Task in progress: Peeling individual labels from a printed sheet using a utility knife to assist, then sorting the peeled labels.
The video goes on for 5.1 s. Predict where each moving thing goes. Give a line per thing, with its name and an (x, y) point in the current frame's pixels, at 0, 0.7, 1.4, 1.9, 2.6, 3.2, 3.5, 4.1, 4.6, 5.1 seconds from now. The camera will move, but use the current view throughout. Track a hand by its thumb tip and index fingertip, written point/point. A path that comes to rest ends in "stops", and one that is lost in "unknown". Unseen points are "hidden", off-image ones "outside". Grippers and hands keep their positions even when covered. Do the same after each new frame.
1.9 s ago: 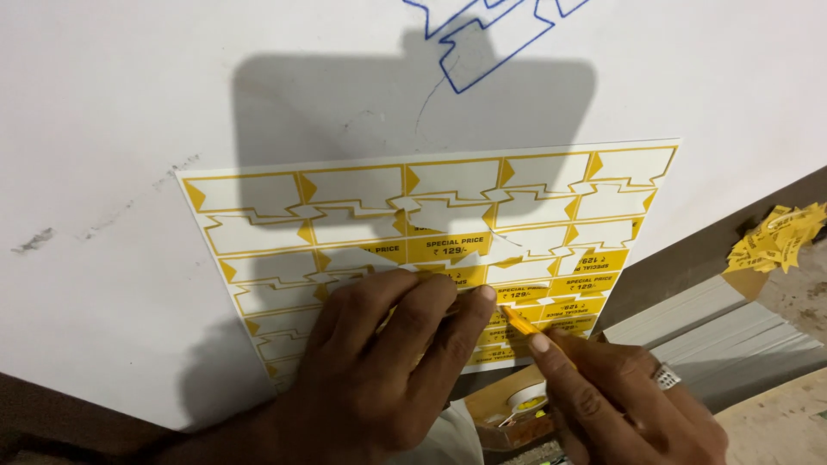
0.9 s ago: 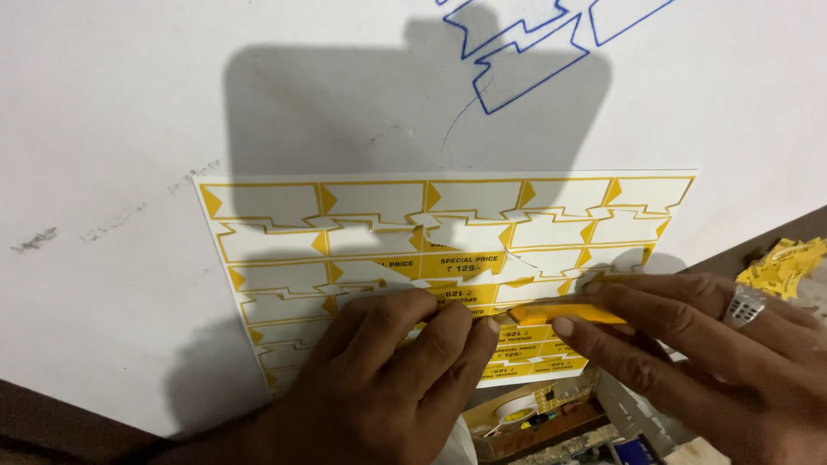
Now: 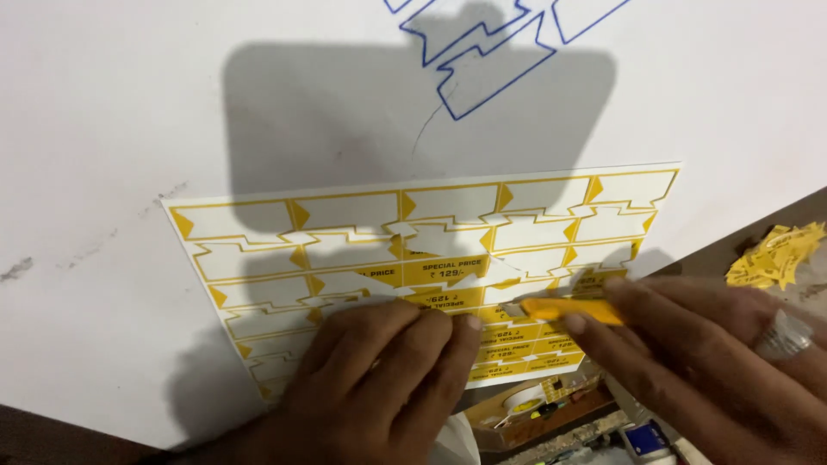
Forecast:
yellow utility knife: (579, 311) (512, 353) (500, 356) (560, 383) (622, 383) (651, 379) (658, 379) (649, 382) (634, 380) (628, 386)
left hand: (444, 376)/(470, 320) (437, 373)/(463, 321) (445, 358)/(470, 305) (441, 359)/(466, 305) (452, 362)/(474, 311) (449, 359)/(473, 307) (447, 362)/(459, 319) (433, 387)/(458, 323) stops
right hand: (645, 354)/(597, 306) (516, 387)/(519, 358) (491, 395)/(505, 362) (535, 401)/(563, 366) (553, 328)/(573, 312) (547, 321)/(605, 294) (553, 313)/(634, 267) (550, 315)/(629, 268) stops

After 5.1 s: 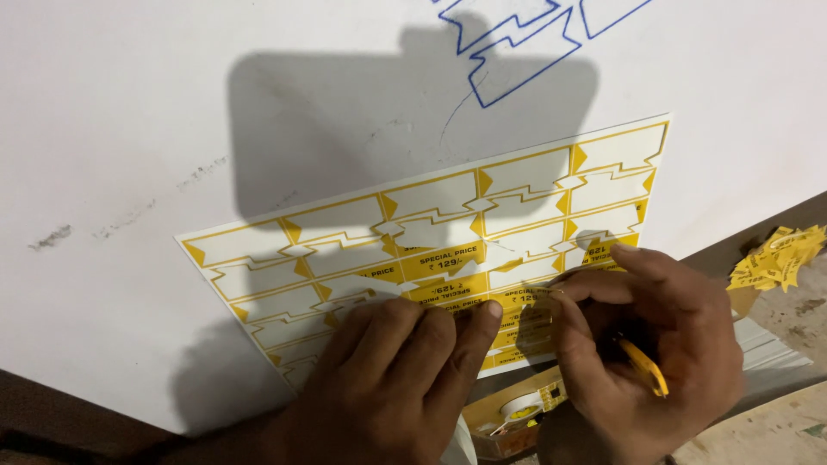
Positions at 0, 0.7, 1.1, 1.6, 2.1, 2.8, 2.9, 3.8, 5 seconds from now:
yellow and white printed label sheet: (432, 271) (432, 272) (432, 271) (432, 270) (433, 268) (431, 267) (431, 268) (432, 266) (438, 287)
yellow utility knife: (642, 366) (634, 362) (636, 361) (633, 361) (630, 362) (629, 360) (627, 361) (656, 359) (583, 412)
yellow price label: (523, 298) (524, 296) (524, 294) (522, 293) (523, 292) (524, 290) (522, 290) (544, 293) (523, 320)
left hand: (449, 375)/(481, 303) (450, 362)/(481, 306) (450, 361)/(481, 303) (452, 367)/(479, 304) (456, 356)/(484, 295) (454, 359)/(487, 296) (455, 362)/(484, 297) (460, 339)/(493, 292) (510, 321)/(471, 327)
right hand: (564, 305)/(635, 250) (569, 313)/(631, 253) (567, 310)/(631, 254) (566, 312)/(631, 248) (567, 312)/(631, 252) (567, 317)/(632, 248) (566, 315)/(632, 247) (571, 302)/(687, 251) (542, 331)/(560, 320)

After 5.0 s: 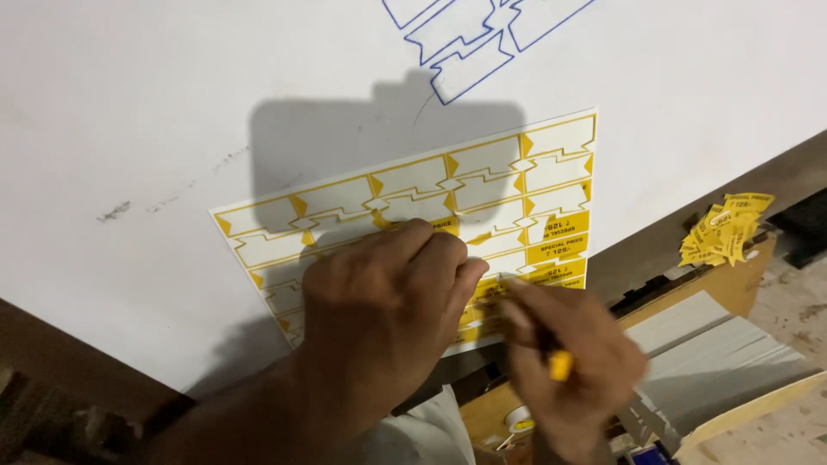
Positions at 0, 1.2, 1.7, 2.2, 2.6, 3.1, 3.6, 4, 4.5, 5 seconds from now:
yellow and white printed label sheet: (416, 245) (416, 254) (409, 253) (406, 253) (410, 248) (412, 253) (426, 254) (446, 252) (489, 265) (452, 283)
yellow utility knife: (560, 364) (532, 362) (541, 350) (511, 337) (574, 363) (793, 266) (745, 330) (655, 329) (618, 326) (576, 352)
yellow price label: (498, 283) (488, 286) (485, 293) (568, 267) (630, 248) (702, 225) (708, 233) hidden hidden hidden
left hand: (481, 273)/(445, 277) (486, 287)/(448, 280) (472, 281)/(443, 281) (464, 288)/(437, 281) (444, 289)/(438, 278) (466, 290)/(439, 280) (479, 288)/(453, 269) (491, 285)/(465, 261) (522, 303)/(522, 304) (494, 350)/(540, 298)
right hand: (519, 296)/(532, 281) (490, 296)/(509, 281) (492, 297)/(505, 293) (472, 291)/(486, 286) (537, 307)/(544, 312) (721, 221)/(722, 232) (707, 272)/(733, 268) (622, 291)/(626, 304) (636, 339)/(633, 307) (527, 332)/(567, 317)

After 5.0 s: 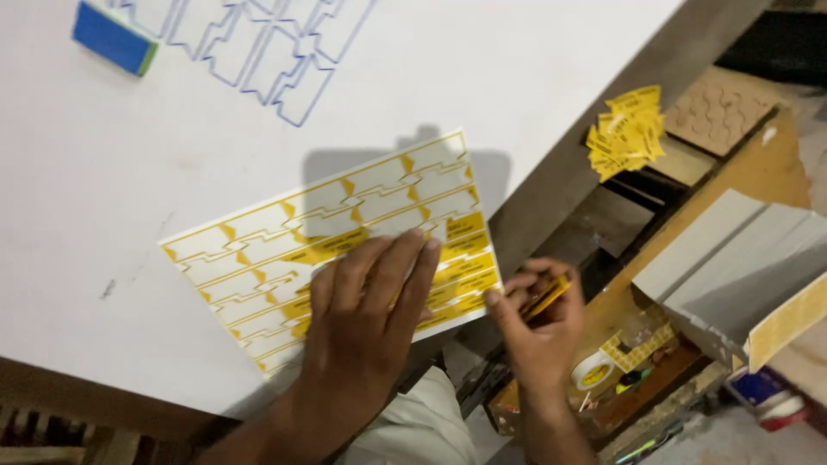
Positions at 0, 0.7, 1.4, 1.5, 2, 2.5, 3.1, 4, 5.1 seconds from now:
yellow and white printed label sheet: (346, 256) (324, 244) (295, 241) (294, 243) (277, 247) (252, 234) (228, 233) (191, 244) (170, 249)
yellow utility knife: (548, 297) (564, 305) (562, 308) (554, 302) (537, 303) (490, 243) (477, 228) (458, 287) (455, 297)
left hand: (422, 310)/(433, 246) (459, 290)/(464, 255) (421, 278)/(424, 231) (423, 281)/(426, 238) (420, 288)/(418, 254) (395, 259)/(389, 224) (396, 271)/(390, 243) (386, 278)/(374, 222) (392, 283)/(369, 217)
right hand: (494, 291)/(531, 265) (503, 285)/(529, 235) (495, 282)/(516, 229) (491, 281)/(512, 226) (490, 279)/(521, 220) (515, 237)/(492, 201) (497, 257)/(438, 222) (456, 270)/(426, 232) (418, 285)/(415, 248)

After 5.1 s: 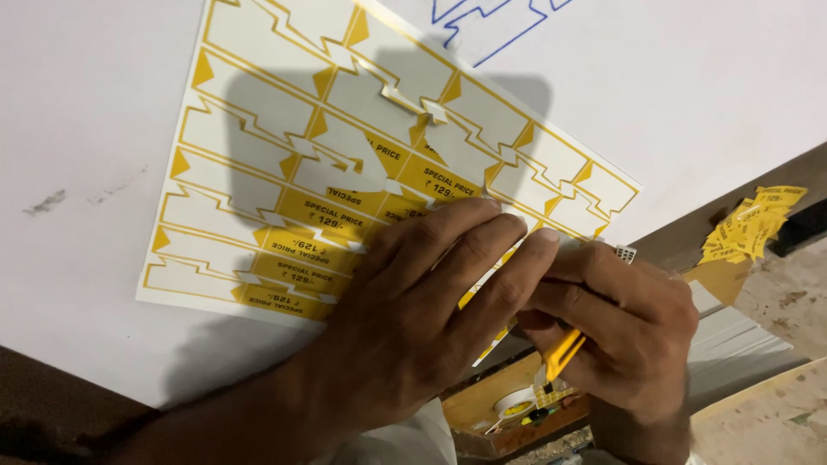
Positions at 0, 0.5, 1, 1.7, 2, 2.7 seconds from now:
yellow and white printed label sheet: (377, 194) (385, 192) (388, 221) (395, 224) (395, 222) (395, 217)
yellow utility knife: (565, 351) (593, 338) (567, 307) (580, 304) stops
left hand: (511, 315)/(544, 236) (511, 308)/(532, 254) (528, 284)/(530, 227) (530, 278)/(535, 231) (528, 276)/(535, 230) (528, 269)/(534, 221)
right hand: (509, 317)/(526, 277) (529, 308)/(544, 256) (589, 319)/(590, 292) (583, 333)/(572, 289) (579, 328)/(567, 289) (580, 338)/(569, 284)

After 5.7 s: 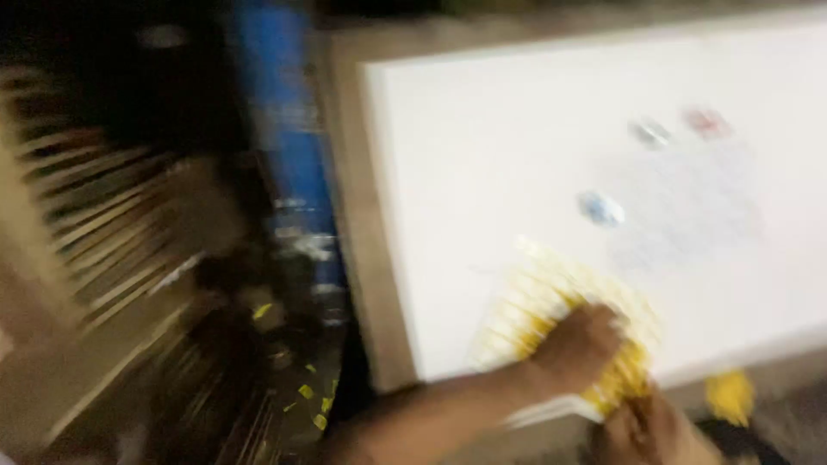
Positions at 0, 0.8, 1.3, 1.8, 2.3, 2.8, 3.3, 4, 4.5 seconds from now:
yellow and white printed label sheet: (569, 329) (382, 244) (375, 242) (374, 242) (375, 238) (375, 239) (375, 237) (376, 241) (391, 234)
yellow utility knife: hidden (543, 286) (553, 285) (556, 286) (551, 282) (554, 284) (557, 271) (547, 324) (562, 297)
left hand: (609, 348)/(606, 342) (458, 270)/(486, 243) (485, 288)/(499, 257) (483, 290)/(495, 258) (486, 285)/(497, 257) (486, 287)/(497, 256) (488, 283)/(497, 254) (484, 299)/(499, 253) (502, 267)/(525, 227)

